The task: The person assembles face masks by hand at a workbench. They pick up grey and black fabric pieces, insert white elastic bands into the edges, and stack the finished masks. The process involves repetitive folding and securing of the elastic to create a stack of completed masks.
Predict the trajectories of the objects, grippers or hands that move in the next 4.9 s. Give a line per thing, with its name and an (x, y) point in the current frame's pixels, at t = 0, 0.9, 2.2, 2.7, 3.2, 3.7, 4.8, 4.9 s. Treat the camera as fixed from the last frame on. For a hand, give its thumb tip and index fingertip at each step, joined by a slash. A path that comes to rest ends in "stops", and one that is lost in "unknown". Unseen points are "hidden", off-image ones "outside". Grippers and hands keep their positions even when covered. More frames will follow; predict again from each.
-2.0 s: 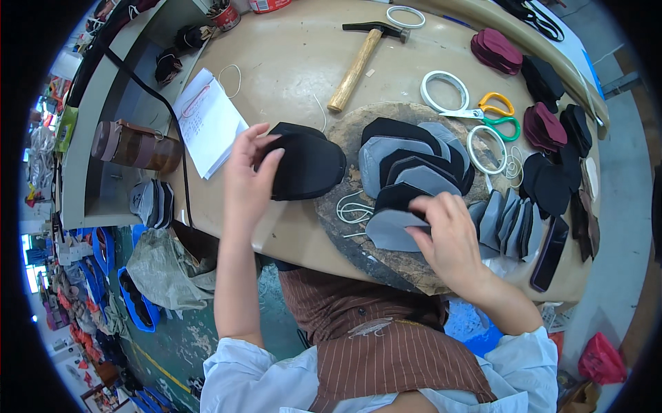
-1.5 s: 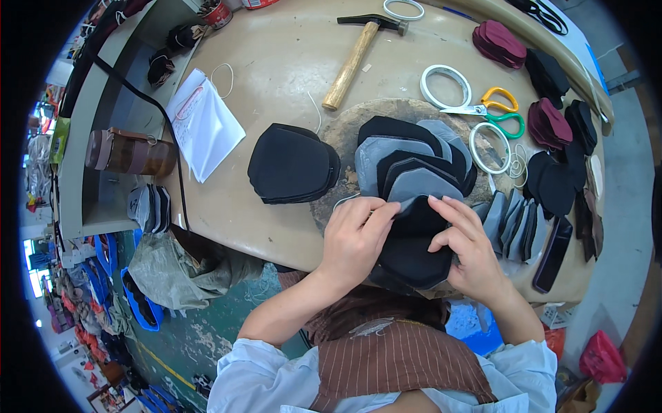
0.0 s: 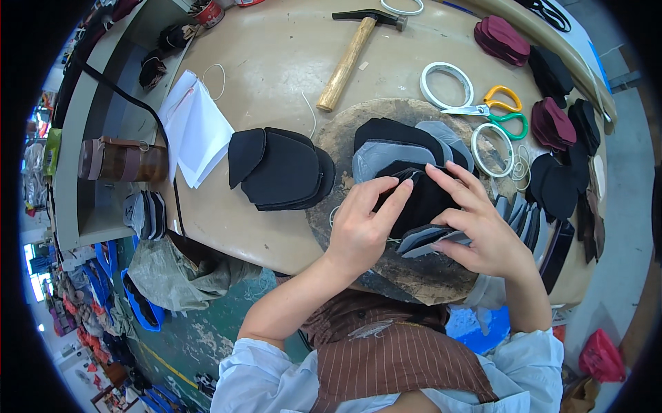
bunch of grey and black fabric pieces: (429, 242) (430, 244) (448, 260) (444, 225) (428, 255) (418, 180) (408, 269) (410, 275)
black fabric piece: (416, 201) (419, 204) (425, 206) (262, 220) (260, 156) hidden hidden hidden
black fabric piece: hidden hidden hidden (412, 196) (418, 194) (260, 149) (264, 154) (264, 154)
left hand: (394, 205)/(407, 184) (398, 200)/(408, 183) (398, 237)/(408, 224) (215, 204)/(212, 186) (398, 196)/(393, 160) (235, 146)/(233, 127) (377, 242)/(371, 196) (377, 242)/(374, 201)
right hand: (441, 247)/(439, 227) (443, 251)/(442, 232) (460, 268)/(454, 239) (451, 239)/(455, 212) (440, 265)/(438, 243) (419, 182)/(423, 150) (421, 276)/(421, 252) (421, 279)/(419, 253)

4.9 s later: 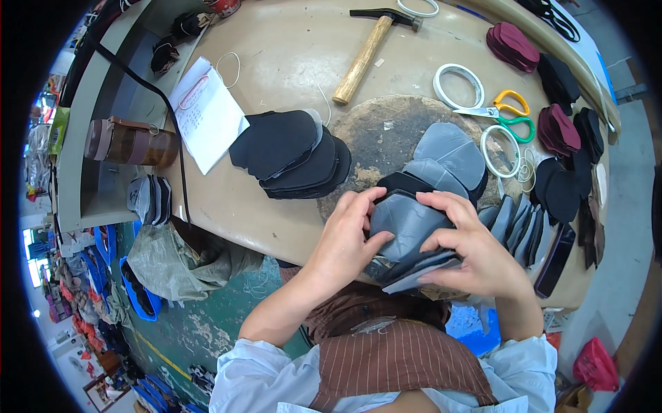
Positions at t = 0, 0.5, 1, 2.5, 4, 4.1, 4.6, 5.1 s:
bunch of grey and black fabric pieces: (418, 268) (414, 296) (420, 265) (431, 284) (417, 228) (401, 264) (402, 262) (405, 286)
black fabric piece: (409, 222) (414, 206) (410, 223) (274, 146) hidden hidden hidden hidden
black fabric piece: hidden hidden hidden hidden hidden (436, 204) (425, 211) (409, 193)
left hand: (386, 235)/(384, 194) (381, 212)/(389, 178) (389, 219)/(406, 195) (240, 133)/(228, 116) (351, 159)/(364, 139) (415, 179)/(421, 156) (423, 201)/(425, 193) (378, 185)/(383, 175)
right hand: (428, 273)/(428, 246) (436, 301)/(421, 275) (430, 277)/(427, 251) (434, 292)/(439, 258) (433, 265)/(431, 235) (427, 294)/(420, 272) (427, 285)/(423, 258) (431, 308)/(432, 306)

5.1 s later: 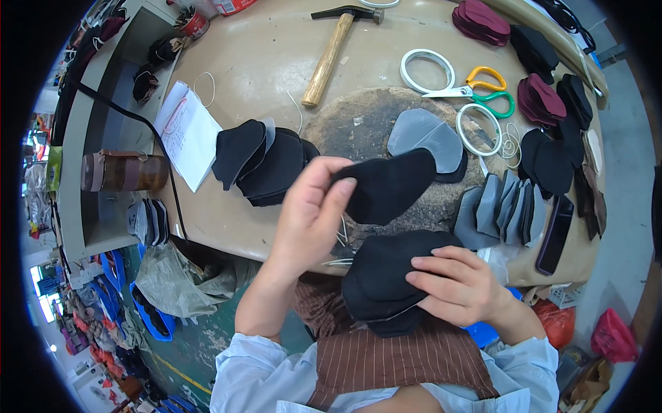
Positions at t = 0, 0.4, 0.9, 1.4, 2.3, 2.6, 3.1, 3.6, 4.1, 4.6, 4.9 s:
stack of black fabric pieces with grey backing: (274, 173) (274, 173) (274, 173) (274, 173) (274, 173) (274, 173) (274, 173) (287, 161) (299, 176) (330, 151) (410, 112)
bunch of grey and black fabric pieces: (393, 279) (522, 239) (510, 218) (510, 256) (510, 256) (502, 227) (514, 255) stops
black fabric piece: (386, 186) (254, 158) (243, 160) (243, 160) (243, 160) (243, 160) hidden hidden hidden hidden hidden
grey creased fabric piece: (425, 138) (425, 138) (437, 148) (423, 172) (506, 207) (521, 180) (523, 203) stops
black fabric piece: (453, 171) (453, 171) (443, 178) (441, 215) (351, 235) (341, 229) (257, 198) (249, 145) (253, 159) (308, 134) hidden
left hand: (350, 182)/(355, 171) (220, 148)/(208, 131) (425, 154)/(410, 118) (419, 166)/(417, 138) (325, 229)/(327, 201) (318, 226)/(319, 199) (245, 189)/(235, 163) (241, 160)/(222, 149) (272, 183)/(239, 164) (280, 180)/(248, 152) (399, 290)/(405, 256)
right hand: (422, 298)/(422, 297) (532, 257)/(539, 189) (516, 232)/(522, 198) (446, 173)/(453, 143) (481, 249)/(500, 218) (486, 215)/(507, 179) (313, 197)/(314, 179) (234, 165)/(284, 132) (256, 188)/(273, 166) (332, 149)/(328, 113) (417, 118)/(424, 68)

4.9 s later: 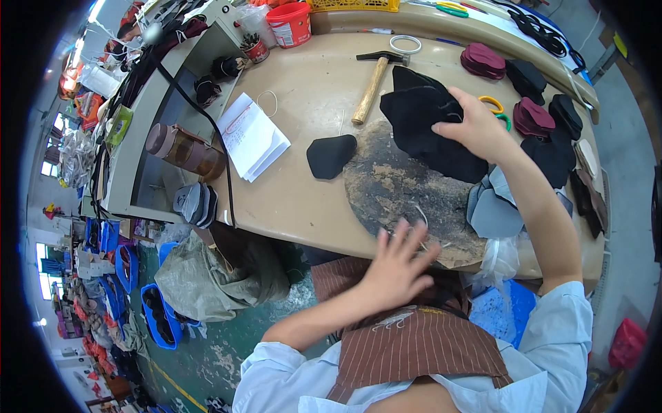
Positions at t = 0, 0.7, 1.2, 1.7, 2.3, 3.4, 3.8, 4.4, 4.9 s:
stack of black fabric pieces with grey backing: (432, 126) (416, 198) (436, 203) (439, 208) (443, 197) stops
bunch of grey and black fabric pieces: (499, 212) (499, 212) (499, 212) (499, 212) (499, 212) (499, 212) (499, 212) (535, 206) (536, 212)
thin white tape roll: (484, 141) (484, 141) (484, 141) (484, 141) (484, 141) (502, 144) (517, 132) (519, 132) (614, 254)
bunch of translucent backing film: (499, 261) (499, 261) (499, 261) (499, 261) (499, 261) (508, 250) (509, 251) (514, 222) (566, 292)
black fabric piece with grey backing: (331, 156) (344, 144) (383, 160) (425, 186) (436, 155) (436, 185) stops
left hand: (425, 279)/(430, 246) (357, 148)/(332, 137) (359, 146)/(348, 119) (415, 194)/(412, 160) (435, 172)/(419, 151) (468, 223)/(471, 201) (475, 223)/(481, 194) (479, 228)/(481, 210) (523, 221)/(517, 192)
right hand: (437, 127)/(441, 94) (407, 254)/(401, 229) (509, 154)/(507, 145) (456, 200)/(458, 171) (472, 211)/(475, 189) (497, 170)/(497, 160) (513, 152)/(510, 147) (543, 147)/(534, 139) (626, 283)/(624, 276)

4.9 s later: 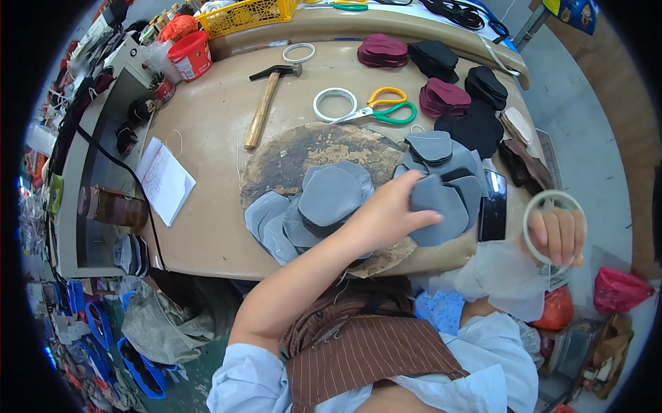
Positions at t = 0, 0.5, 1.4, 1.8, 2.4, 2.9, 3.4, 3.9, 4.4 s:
stack of black fabric pieces with grey backing: (308, 215) (302, 218) (296, 232) stops
bunch of grey and black fabric pieces: (443, 201) (427, 174) stops
thin white tape roll: (554, 228) (483, 230) (350, 169) (372, 197) (348, 217) (359, 216) (418, 191) (395, 148) (392, 188)
bunch of translucent backing film: (502, 279) (427, 284) (308, 219) (310, 226) (273, 245) (294, 228) (359, 208) (305, 164) (343, 202)
black fabric piece with grey backing: (330, 195) (327, 196) (328, 201) (330, 207) (314, 211) (329, 194) (298, 135) (291, 168) (291, 168)
left hand: (430, 214)/(420, 183) (347, 236)/(342, 205) (345, 241)/(338, 217) (346, 240)/(337, 213) (304, 204)/(315, 202) (314, 186)/(319, 187) (311, 138)/(305, 127) (351, 167)/(345, 171) (352, 205)/(328, 169)
right hand: (579, 256)/(574, 250) (450, 266)/(445, 260) (324, 182)/(317, 175) (341, 200)/(341, 193) (319, 214)/(306, 209) (325, 211)/(327, 208) (385, 207)/(379, 193) (353, 152)/(344, 140) (358, 183)/(366, 171)

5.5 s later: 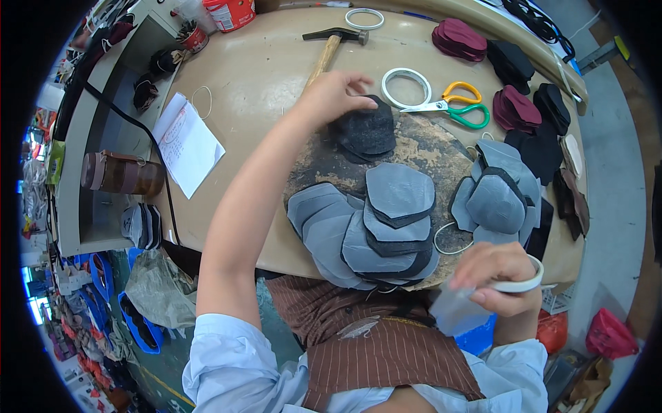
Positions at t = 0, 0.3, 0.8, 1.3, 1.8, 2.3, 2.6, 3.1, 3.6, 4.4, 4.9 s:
thin white tape roll: (515, 275) (459, 174) (438, 202) (440, 206) (519, 255) (525, 255) (473, 208) (439, 214) (443, 209) (479, 246) (447, 128)
bunch of translucent backing film: (458, 308) (439, 235) (418, 248) (411, 239) (446, 267) (459, 289) (428, 264) (416, 258) (414, 244) (416, 255) (452, 232)
black fabric piece with grey backing: (399, 191) (389, 183) (382, 185) (385, 187) (397, 173) (392, 130) (364, 123) (364, 123) (364, 123) (364, 123) hidden
black fabric piece with grey backing: hidden hidden hidden hidden (392, 213) (392, 213) (385, 207) (377, 201) (388, 192) (388, 184) (375, 117)
black fabric piece: hidden hidden hidden hidden hidden hidden hidden hidden (417, 111) (417, 111) (412, 94)
left hand: (375, 104)/(369, 90) (420, 240)/(410, 231) (394, 211)/(379, 199) (393, 162)/(389, 162) (382, 146)/(381, 142) (376, 96)/(377, 93) (406, 204)/(401, 193) (392, 231)/(379, 227) (387, 169)/(383, 154) (373, 150)/(379, 156) (368, 87)/(367, 80)
right hand: (473, 293)/(470, 286) (409, 175)/(403, 164) (405, 194)/(398, 179) (403, 191)/(402, 171) (487, 266)/(502, 265) (489, 269)/(491, 261) (422, 203)/(413, 188) (398, 205)/(398, 196) (409, 193)/(410, 171) (441, 233)/(456, 229) (428, 111)/(431, 105)

